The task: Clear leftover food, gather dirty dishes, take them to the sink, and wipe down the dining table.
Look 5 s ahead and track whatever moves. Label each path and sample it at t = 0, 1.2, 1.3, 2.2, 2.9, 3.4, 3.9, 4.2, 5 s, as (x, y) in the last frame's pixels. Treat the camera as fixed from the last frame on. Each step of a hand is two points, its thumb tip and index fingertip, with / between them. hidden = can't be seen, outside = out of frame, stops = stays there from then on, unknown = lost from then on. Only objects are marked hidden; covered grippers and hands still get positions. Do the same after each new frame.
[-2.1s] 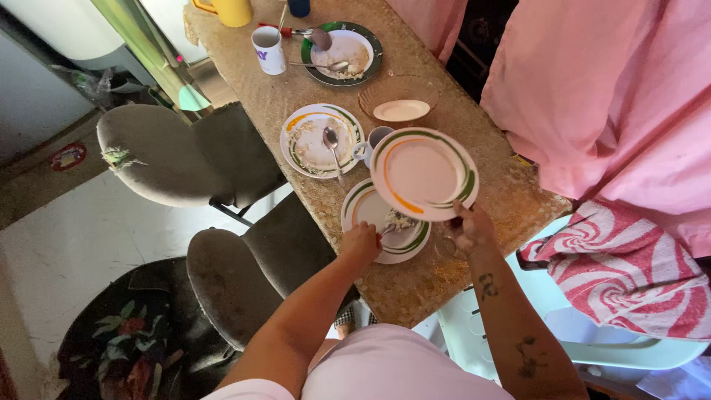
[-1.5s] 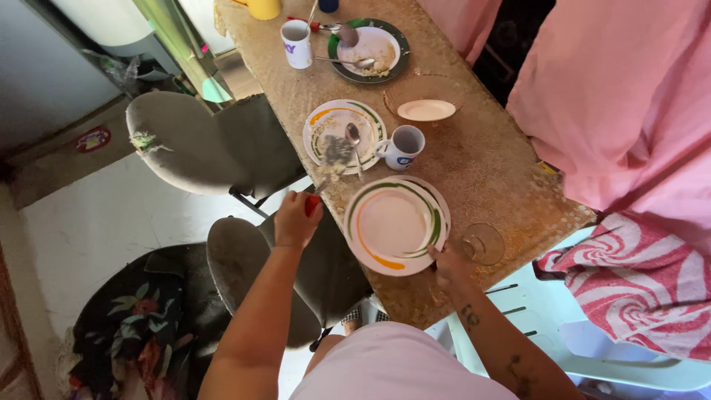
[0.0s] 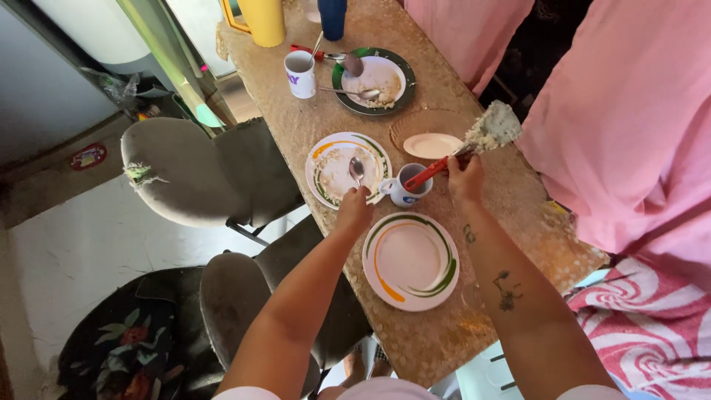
swirl-patterned plate with rice bits: (348, 170) (348, 170) (348, 170) (345, 171) (342, 214) (389, 262) (385, 256) (394, 261) (294, 290)
red-handled metal spatula: (464, 150) (439, 163) stops
metal spoon: (358, 178) (410, 144) (420, 158) (396, 163) stops
clear glass mug: (491, 305) (491, 305) (491, 305) (491, 305) (491, 305) (491, 305) (491, 305) (491, 305) (361, 270)
left hand: (370, 205)/(367, 193) (406, 161)/(408, 154) (409, 172)/(410, 168) (312, 188)/(297, 182) (299, 226)/(298, 226) (346, 260)/(338, 251) (337, 246)/(338, 249) (341, 247)/(345, 248) (232, 292)/(244, 292)
right hand: (451, 155)/(456, 155) (423, 190)/(427, 179) (422, 193)/(425, 179) (439, 231)/(440, 227) (441, 234)/(438, 231) (433, 239)/(433, 233) (423, 244)/(427, 230) (476, 270)/(482, 249) (395, 237)/(391, 240)

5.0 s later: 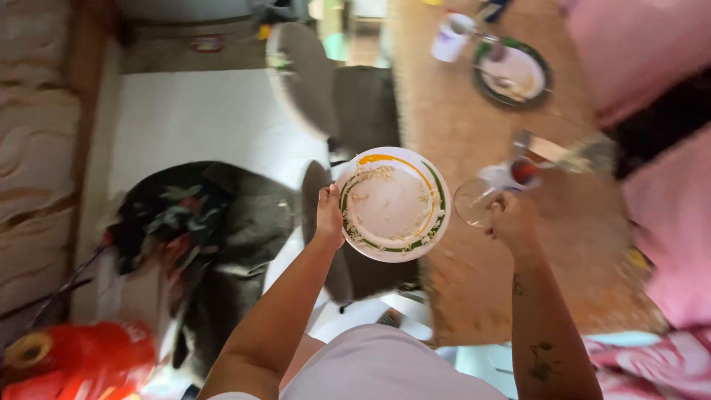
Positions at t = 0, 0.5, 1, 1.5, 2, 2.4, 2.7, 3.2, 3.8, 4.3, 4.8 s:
swirl-patterned plate with rice bits: (392, 204) (200, 194) (107, 163) (58, 34) outside outside outside outside outside outside outside
clear glass mug: (478, 203) (282, 157) (152, 93) outside outside outside outside outside outside outside outside
left hand: (333, 185)/(340, 192) (153, 192)/(167, 197) (59, 187)/(80, 180) (21, 80)/(43, 82) outside/(8, 3) outside outside outside outside outside outside
right hand: (495, 203)/(488, 205) (317, 158)/(319, 158) (199, 96)/(202, 94) outside outside outside outside outside outside outside outside

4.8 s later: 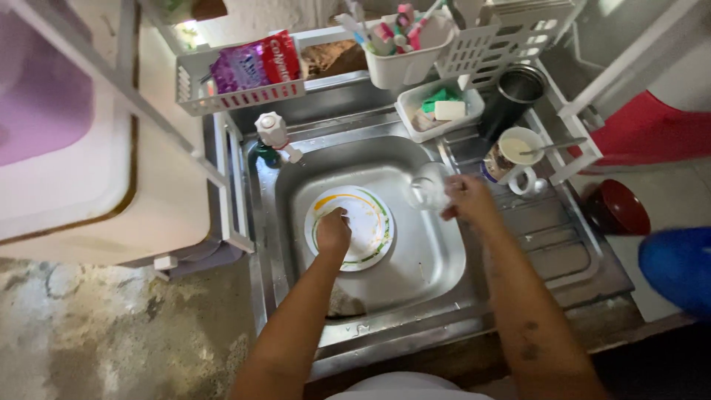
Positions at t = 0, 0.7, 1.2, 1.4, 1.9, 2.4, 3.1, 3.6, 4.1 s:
clear glass mug: (431, 187) (535, 210) (538, 212) (538, 212) hidden hidden hidden hidden hidden
left hand: (343, 217)/(343, 210) (447, 231)/(464, 223) (415, 253)/(437, 241) (450, 277)/(457, 269) outside outside outside unknown
right hand: (451, 188)/(446, 181) (564, 214)/(556, 216) (490, 253)/(487, 240) (496, 293)/(495, 276) outside outside outside unknown

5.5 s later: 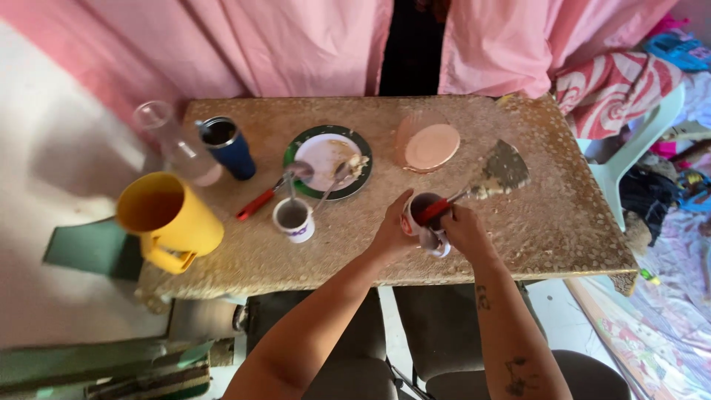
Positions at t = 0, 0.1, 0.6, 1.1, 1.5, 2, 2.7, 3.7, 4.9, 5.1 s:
red-handled metal spatula: (469, 191) (456, 196) (320, 248) outside outside hidden hidden hidden hidden hidden
metal spoon: (428, 236) (423, 245) (310, 320) outside outside hidden hidden hidden hidden hidden
white mug with blue print: (425, 218) (413, 221) (282, 303) outside outside hidden hidden hidden hidden hidden
left hand: (432, 239)/(407, 190) (419, 245)/(399, 193) (310, 311)/(274, 268) outside outside unknown
right hand: (446, 217)/(444, 214) (432, 221)/(435, 221) (313, 290)/(309, 269) outside outside outside unknown

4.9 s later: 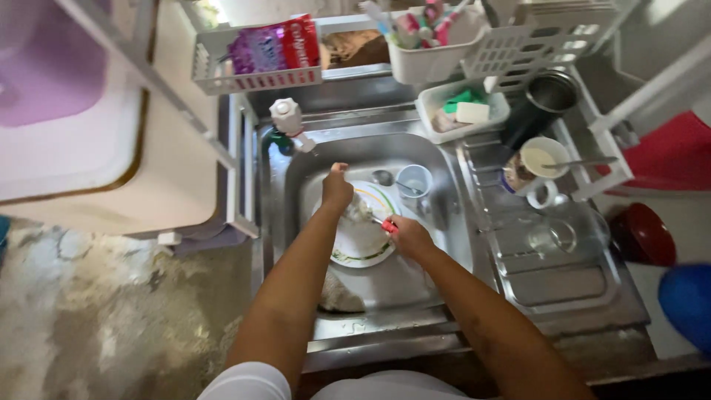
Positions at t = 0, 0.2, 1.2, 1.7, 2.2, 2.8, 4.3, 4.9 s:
left hand: (345, 185)/(347, 171) (335, 191)/(335, 181) (293, 114)/(298, 107) (296, 117)/(298, 110) (422, 303)/(443, 297) outside unknown
right hand: (391, 234)/(388, 224) (380, 230)/(376, 215) (393, 238)/(396, 226) (421, 246)/(422, 238) (462, 320)/(473, 313) outside unknown

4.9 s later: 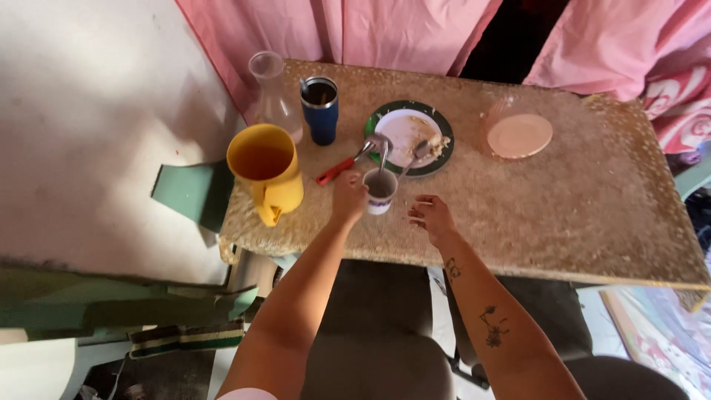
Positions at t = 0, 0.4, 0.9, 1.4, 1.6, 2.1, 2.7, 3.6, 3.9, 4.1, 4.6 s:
dark green-rimmed plate: (409, 138) (409, 138) (409, 138) (409, 139) (409, 138) (426, 113) (411, 173) outside outside outside outside
red-handled metal ladle: (353, 160) (360, 155) (389, 147) (395, 143) (395, 136) (406, 115) (396, 174) outside outside outside outside
long metal spoon: (413, 159) (413, 159) (418, 154) (421, 154) (421, 154) (430, 130) (428, 192) outside outside outside outside
white mug with purple lettering: (379, 190) (379, 190) (379, 190) (379, 190) (379, 190) (387, 187) (346, 209) outside outside outside hidden
metal teaspoon: (382, 162) (382, 162) (382, 162) (382, 162) (382, 162) (392, 161) (350, 170) outside outside outside hidden
left hand: (365, 187)/(356, 176) (347, 163)/(345, 150) (366, 163)/(370, 153) (378, 154)/(380, 152) (376, 145)/(379, 145) (408, 198)/(378, 166) (372, 229)/(317, 184) outside outside outside unknown
right hand: (416, 203)/(417, 198) (398, 186)/(394, 175) (412, 179)/(417, 170) (434, 167)/(446, 166) (434, 161)/(435, 158) (445, 143)/(451, 135) (452, 197)/(451, 187) outside outside outside outside

